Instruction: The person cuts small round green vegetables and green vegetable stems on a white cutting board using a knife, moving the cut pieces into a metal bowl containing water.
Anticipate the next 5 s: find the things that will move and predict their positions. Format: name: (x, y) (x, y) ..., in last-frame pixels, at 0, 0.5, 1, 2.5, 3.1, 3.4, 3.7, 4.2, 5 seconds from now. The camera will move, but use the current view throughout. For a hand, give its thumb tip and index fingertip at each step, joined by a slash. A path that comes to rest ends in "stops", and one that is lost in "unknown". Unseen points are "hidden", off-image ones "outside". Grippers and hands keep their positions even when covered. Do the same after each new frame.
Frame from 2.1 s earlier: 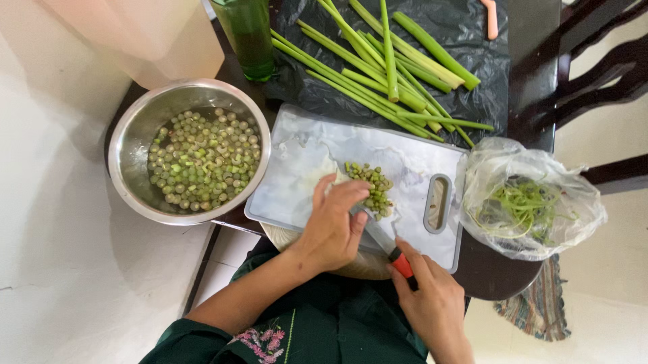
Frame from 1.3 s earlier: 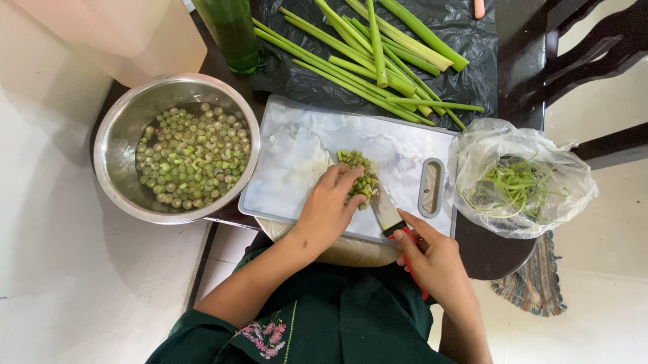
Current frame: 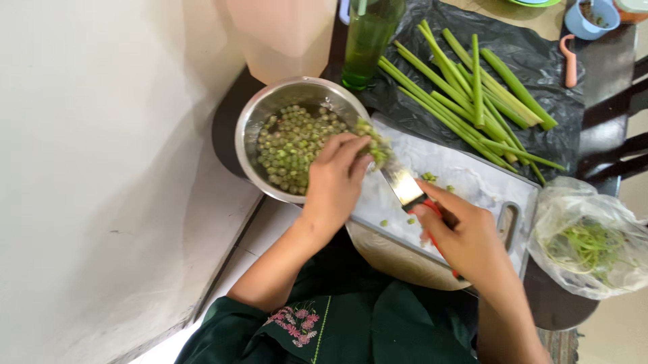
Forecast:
red-handled kitchen knife: (408, 194) (395, 193) (430, 256) (495, 241) (469, 233) (487, 254) (450, 245) (427, 233) (374, 173)
pile of chopped green vegetable pieces: (373, 145) (429, 189) (429, 189) (429, 189) (429, 200) (425, 200) (427, 197) (418, 190) (340, 140)
left hand: (369, 159)/(367, 139) (328, 170)/(323, 157) (365, 206)/(376, 198) (393, 184)/(405, 161) (406, 189)/(419, 178) (397, 178)/(417, 165) (421, 214)/(424, 177) (413, 201)/(419, 181) (334, 149)/(329, 125)
right hand: (420, 215)/(419, 189) (407, 222)/(402, 200) (441, 281)/(437, 251) (503, 260)/(509, 241) (484, 258)/(481, 236) (496, 277)/(496, 256) (455, 267)/(461, 245) (434, 251)/(437, 229) (382, 197)/(382, 168)

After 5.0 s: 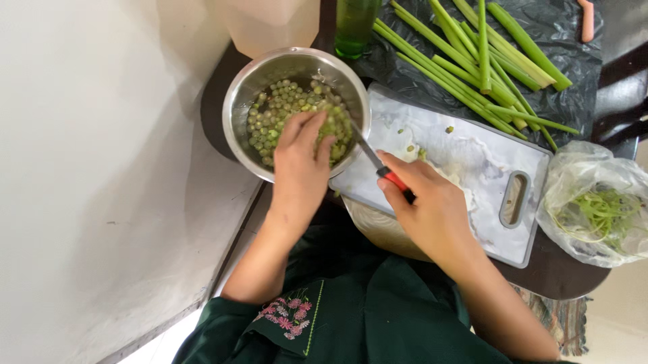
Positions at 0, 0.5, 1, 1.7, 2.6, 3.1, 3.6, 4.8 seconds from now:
red-handled kitchen knife: (374, 161) (424, 187) (443, 244) (429, 208) (483, 175) (457, 173) (477, 200) (425, 207)
pile of chopped green vegetable pieces: (336, 126) (413, 165) (413, 165) (413, 165) (413, 165) (419, 166) (412, 164) (409, 150)
left hand: (330, 136)/(324, 110) (314, 154)/(318, 138) (369, 188)/(380, 173) (320, 186)/(322, 170) (355, 194)/(353, 187) (383, 187)/(381, 169) (385, 163)/(394, 147) (398, 164)/(405, 140)
right hand: (384, 186)/(383, 155) (439, 224)/(432, 199) (464, 277)/(455, 246) (443, 238)/(439, 209) (481, 200)/(490, 178) (466, 199)/(467, 175) (486, 225)/(488, 203) (438, 229)/(437, 200)

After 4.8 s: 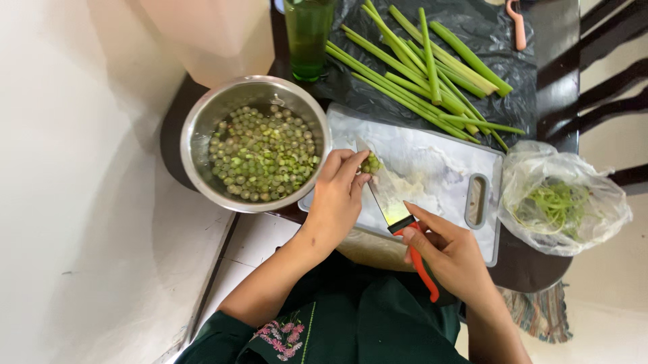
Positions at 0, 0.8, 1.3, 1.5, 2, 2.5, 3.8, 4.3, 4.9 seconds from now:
red-handled kitchen knife: (396, 214) (396, 204) (420, 203) (401, 200) (396, 211) (331, 169) (426, 201) (467, 204) (485, 203)
thin green vegetable stem: (482, 123) (482, 123) (482, 123) (482, 123) (482, 123) (482, 123) (482, 123) (499, 133) (464, 128)
left hand: (364, 176)/(367, 152) (283, 169)/(283, 154) (358, 195)/(353, 173) (355, 185)/(355, 162) (357, 178)/(360, 165) (290, 161)/(278, 140) (347, 162)/(342, 151) (454, 131)/(456, 123) (424, 140)/(425, 133)
right hand: (410, 235)/(407, 206) (407, 239)/(399, 215) (433, 217)/(432, 196) (416, 215)/(410, 191) (411, 223)/(404, 202) (347, 195)/(342, 167) (423, 227)/(432, 201) (456, 225)/(453, 220) (473, 222)/(467, 212)

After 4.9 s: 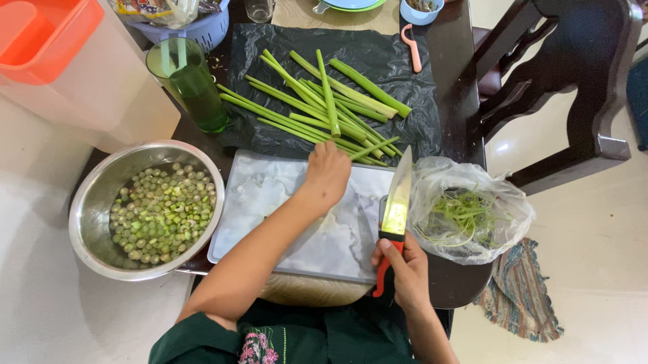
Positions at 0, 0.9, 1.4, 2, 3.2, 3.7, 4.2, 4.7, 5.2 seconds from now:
red-handled kitchen knife: (394, 220) (315, 254) (310, 251) (461, 158) (476, 174) (317, 253) (318, 253) (315, 253) (455, 160)
thin green vegetable stem: (364, 152) (312, 180) (314, 180) (352, 203) (330, 188) (310, 175) (313, 178) (319, 179) (345, 210)
left hand: (336, 168)/(337, 161) (312, 210)/(322, 206) (313, 213)/(324, 209) (332, 239)/(344, 235) (321, 224)/(330, 212) (312, 215)/(319, 202) (313, 215)/(321, 202) (316, 217)/(327, 206) (327, 247)/(339, 239)
right hand: (385, 242)/(380, 232) (315, 272)/(324, 233) (313, 271)/(317, 237) (453, 188)/(468, 167) (462, 201)/(479, 182) (318, 271)/(324, 232) (316, 269)/(320, 234) (317, 269)/(319, 238) (449, 185)/(459, 159)

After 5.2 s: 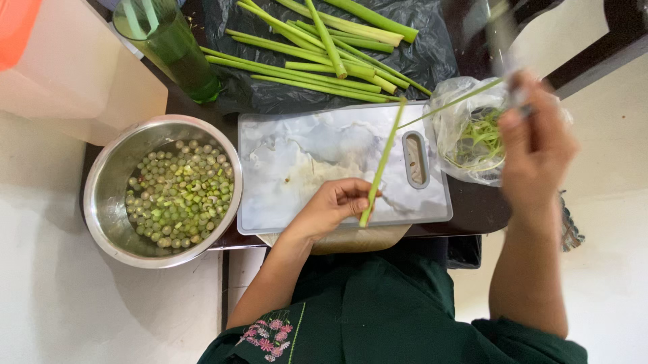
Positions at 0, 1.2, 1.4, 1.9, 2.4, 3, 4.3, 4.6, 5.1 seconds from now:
red-handled kitchen knife: (511, 81) (375, 214) (372, 213) (379, 202) (613, 126) (468, 155) hidden (635, 128) (520, 132)
thin green vegetable stem: (383, 162) (338, 144) (339, 142) (352, 141) (352, 140) (342, 129) (387, 147) (348, 153) (361, 140)
left hand: (369, 204)/(378, 194) (352, 178)/(361, 172) (351, 178)/(361, 173) (360, 192)/(369, 179) (357, 185)/(363, 182) (350, 176)/(355, 156) (366, 198)/(377, 184) (358, 193)/(366, 182) (362, 192)/(370, 171)
right hand: (507, 112)/(516, 79) (385, 227)/(380, 188) (378, 230)/(371, 193) (385, 218)/(380, 189) (606, 91)/(625, 55) (452, 171)/(467, 139) (524, 125)/(528, 93) outside/(626, 113) (509, 134)/(522, 109)

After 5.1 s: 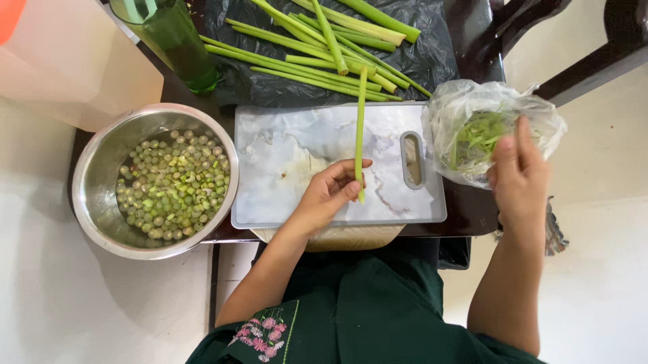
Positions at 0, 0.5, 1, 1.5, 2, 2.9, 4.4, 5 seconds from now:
red-handled kitchen knife: (518, 131) (421, 168) (429, 180) (507, 169) (421, 195) (422, 186) (377, 186) (367, 177)
thin green vegetable stem: (360, 133) (316, 166) (313, 164) (329, 164) (331, 168) (335, 162) (299, 186) (296, 189)
left hand: (360, 186)/(368, 166) (298, 195)/(294, 169) (283, 182)/(285, 173) (450, 149)/(470, 119) (336, 163)/(347, 148) (354, 176)/(362, 165) (337, 184)/(345, 160) (339, 185)/(344, 162)
right hand: (507, 133)/(521, 110) (426, 188)/(443, 152) (429, 197)/(441, 162) (507, 193)/(522, 162) (435, 207)/(426, 183) (427, 206)/(426, 174) (408, 227)/(385, 179) (393, 217)/(369, 168)

